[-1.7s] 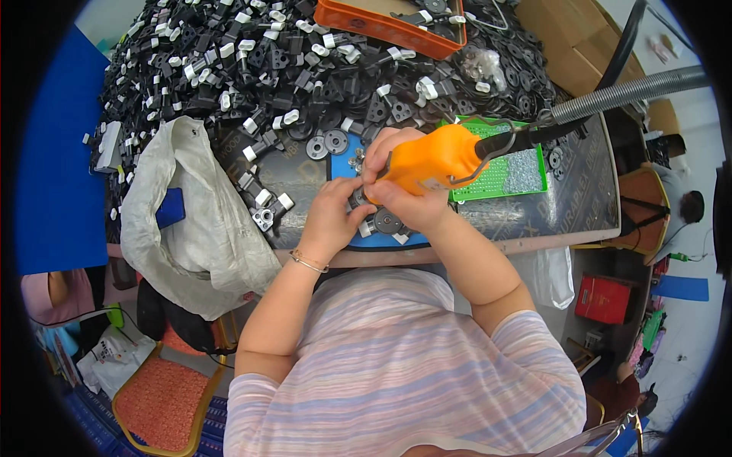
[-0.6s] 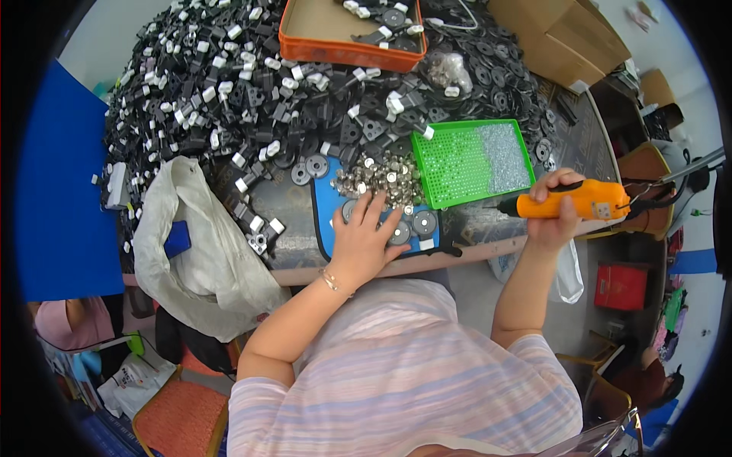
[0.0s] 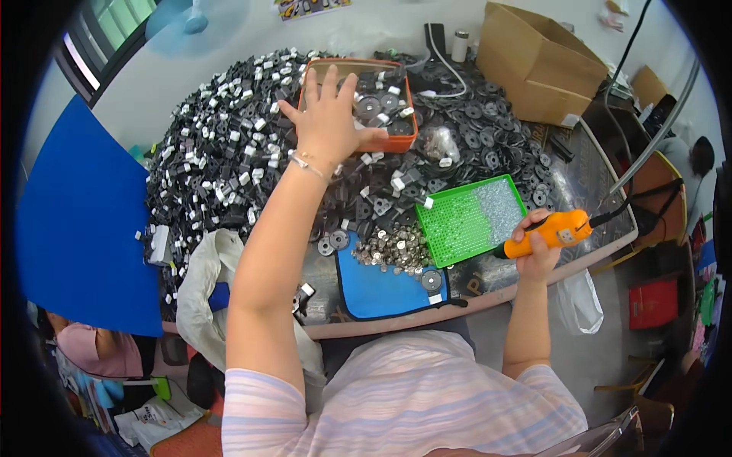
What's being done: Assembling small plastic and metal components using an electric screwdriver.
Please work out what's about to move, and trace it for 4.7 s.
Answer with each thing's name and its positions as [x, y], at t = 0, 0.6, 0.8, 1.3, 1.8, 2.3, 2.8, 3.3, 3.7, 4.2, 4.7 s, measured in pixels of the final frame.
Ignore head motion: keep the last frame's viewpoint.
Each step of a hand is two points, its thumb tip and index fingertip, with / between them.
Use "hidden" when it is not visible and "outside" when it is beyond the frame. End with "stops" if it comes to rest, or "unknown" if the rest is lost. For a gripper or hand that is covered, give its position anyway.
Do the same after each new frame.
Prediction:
orange electric screwdriver: [549, 233] [541, 241] [545, 240] [547, 248] [544, 243] [555, 220] [526, 219] stops
assembled black bracket with disc: [431, 282] [431, 282] [431, 282] [433, 281] [332, 120] hidden hidden hidden hidden hidden hidden
black bracket with white tip: [302, 295] [302, 295] [302, 295] [302, 295] [302, 295] [302, 295] [370, 289] [383, 298] [401, 284] [392, 288] [392, 288]
black bracket with white tip: [284, 279] [284, 279] [284, 279] [284, 279] [286, 280] [288, 281] [313, 287] [341, 294] [366, 299] [367, 290] [367, 290]
left hand: [378, 131]/[353, 83] outside outside [439, 297]/[437, 268] [345, 160]/[324, 127] [299, 306]/[295, 272] [377, 307]/[369, 279] [361, 288]/[375, 270] [358, 300]/[360, 295] [297, 254]/[293, 241] [288, 259]/[283, 239]
right hand: [530, 234]/[535, 219] [516, 244]/[524, 228] [524, 243]/[529, 228] [531, 251]/[536, 233] [535, 243]/[538, 225] [537, 215]/[550, 199] [428, 283]/[425, 260] [402, 307]/[389, 290] [416, 300]/[411, 271] [354, 253]/[347, 233] [330, 220]/[319, 202]

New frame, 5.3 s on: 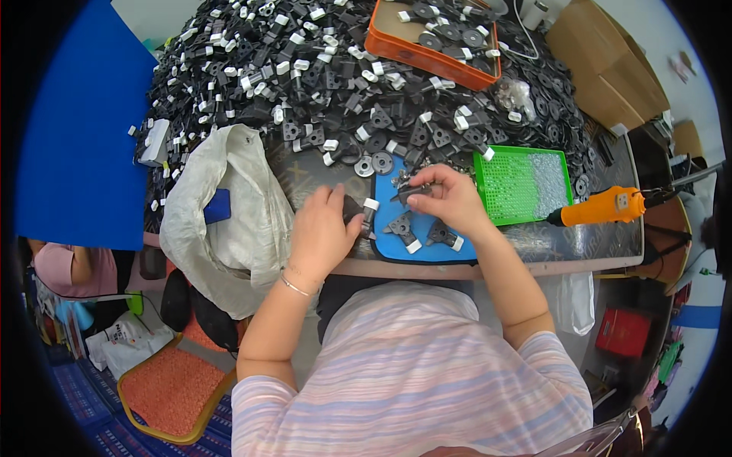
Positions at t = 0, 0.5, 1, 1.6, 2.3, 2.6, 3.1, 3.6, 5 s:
black bracket with white tip: [443, 235] [443, 235] [443, 235] [443, 235] [438, 236] [444, 228] [458, 226] stops
black bracket with white tip: [403, 230] [403, 230] [403, 230] [403, 230] [403, 230] [403, 230] [421, 224] [415, 224] [424, 224]
black bracket with white tip: [412, 192] [413, 228] [412, 229] [377, 196] [378, 189] stops
black bracket with white tip: [365, 216] [364, 217] [364, 217] [358, 221] [354, 209] [352, 207] [356, 204] [360, 204] [391, 234]
black bracket with white tip: [348, 208] [337, 213] [337, 213] [337, 213] [332, 209] [331, 207] [328, 204] [334, 204] [325, 225]
left hand: [358, 222]/[345, 192] [406, 242]/[409, 218] [405, 253]/[409, 230] [365, 250]/[359, 227] [366, 244]/[373, 220] [359, 240]/[367, 228] [354, 236]/[359, 224] [358, 234]/[365, 216] [340, 247]/[326, 227]
right hand: [410, 204]/[410, 184] [412, 241]/[410, 216] [418, 252]/[415, 223] [402, 206]/[396, 186] [440, 248]/[440, 225] [443, 244]/[445, 218] [423, 246]/[429, 216] [417, 223]/[419, 213] [428, 222]/[430, 213]

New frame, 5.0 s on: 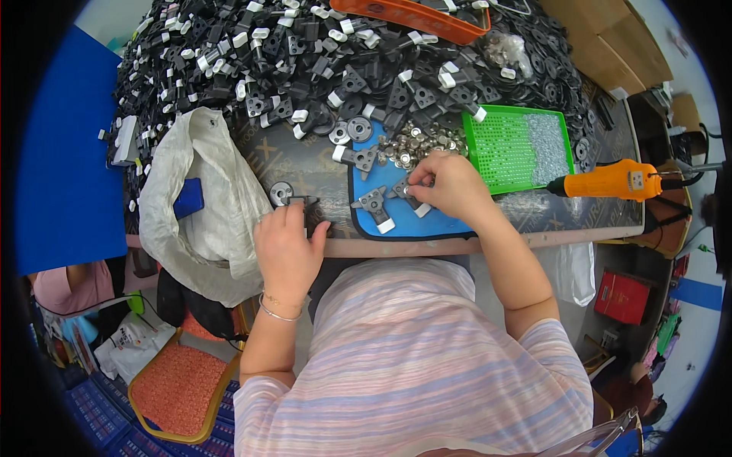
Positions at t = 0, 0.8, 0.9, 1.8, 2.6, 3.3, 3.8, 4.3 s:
black bracket with white tip: [301, 205] [318, 206] [334, 209] [337, 213] [341, 203] stops
small silver metal cap: hidden hidden [384, 159] [331, 199] stops
left hand: [319, 226]/[302, 206] [312, 223]/[305, 211] [329, 224]/[322, 211] [346, 221]/[331, 211] stops
right hand: [415, 191]/[416, 182] [389, 167]/[387, 158] [390, 166]/[389, 158] [346, 198]/[335, 185] [367, 156]/[365, 137] [372, 141]/[373, 121] [388, 146]/[383, 132] [457, 191]/[462, 178]

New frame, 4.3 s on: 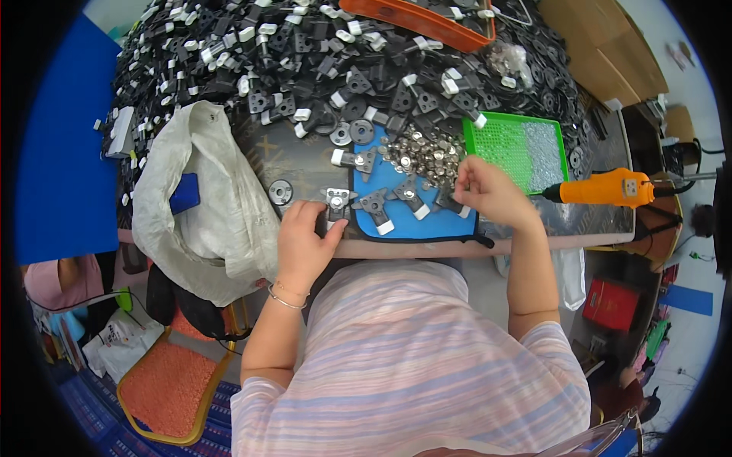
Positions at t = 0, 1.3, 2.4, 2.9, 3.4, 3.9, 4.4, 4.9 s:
left hand: [341, 224]/[323, 211] [338, 222]/[322, 211] [286, 205]/[275, 185] [288, 203]/[284, 183] [283, 199]/[281, 182] [273, 190]/[275, 179] stops
right hand: [455, 194]/[461, 181] [455, 202]/[456, 183] [447, 199]/[455, 183] [426, 207]/[436, 190] [411, 238]/[416, 223] [435, 169]/[438, 159] [430, 187]/[431, 179] [433, 180]/[432, 179]

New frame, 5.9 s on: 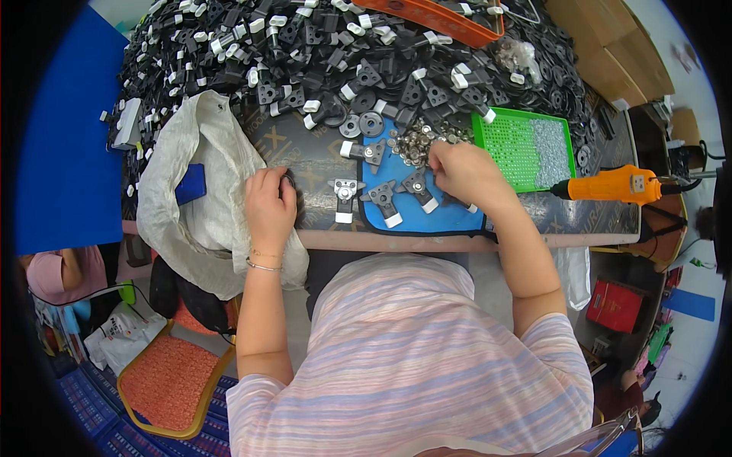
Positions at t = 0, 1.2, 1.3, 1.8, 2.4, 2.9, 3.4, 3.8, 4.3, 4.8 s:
black round disc: [287, 181] [288, 196] [319, 207] [388, 209] [385, 195] stops
black round disc: [371, 123] [371, 123] [371, 123] [371, 123] [371, 123] [371, 123] [371, 123] [371, 123] [369, 126] [365, 148]
small silver metal cap: [433, 167] [378, 195] [378, 196] [378, 196] hidden hidden hidden hidden hidden hidden
left hand: [284, 182]/[284, 172] [290, 196]/[288, 185] [323, 211]/[316, 197] [369, 217]/[355, 192] [332, 211]/[324, 198] [334, 214]/[329, 201] [332, 212]/[326, 201] [331, 209]/[325, 198] [331, 162]/[327, 151] [360, 150]/[355, 134]
right hand: [443, 173]/[440, 165] [388, 198]/[390, 183] [389, 211]/[386, 186] [397, 229]/[385, 196] [391, 213]/[383, 181] [391, 212]/[381, 181] [431, 143]/[428, 134] [423, 122]/[419, 111] [375, 125]/[373, 113] [367, 137]/[363, 126]

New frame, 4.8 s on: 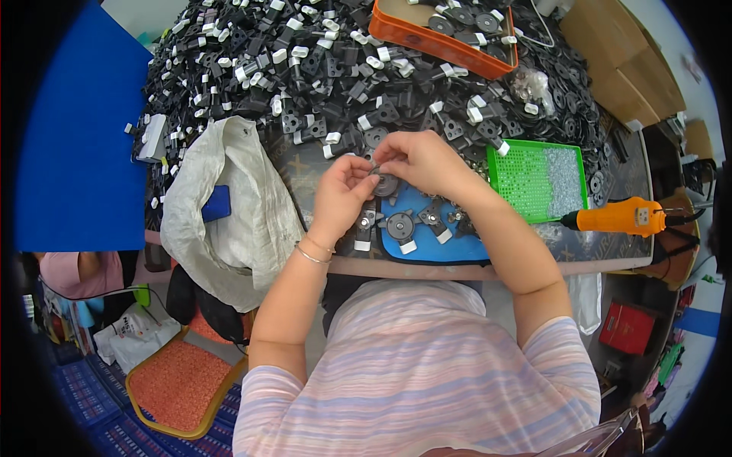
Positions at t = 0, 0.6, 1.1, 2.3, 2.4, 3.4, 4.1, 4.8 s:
handful of black round discs: hidden hidden [567, 93] [560, 101] [559, 101] [405, 142] stops
black round disc: hidden hidden hidden hidden hidden hidden [413, 138] [387, 156]
left hand: [379, 181]/[374, 165] [386, 176]/[383, 166] [343, 174]/[343, 169] [343, 185]/[340, 179] [342, 186]/[340, 180] [371, 185]/[364, 175] [405, 144]/[399, 124] [391, 175]/[374, 129]
right hand: [385, 169]/[382, 158] [399, 178]/[398, 167] [497, 90]/[486, 85] [543, 103]/[554, 88] [543, 104]/[552, 90] [423, 140]/[396, 130] [433, 152]/[413, 113] [396, 159]/[401, 149]

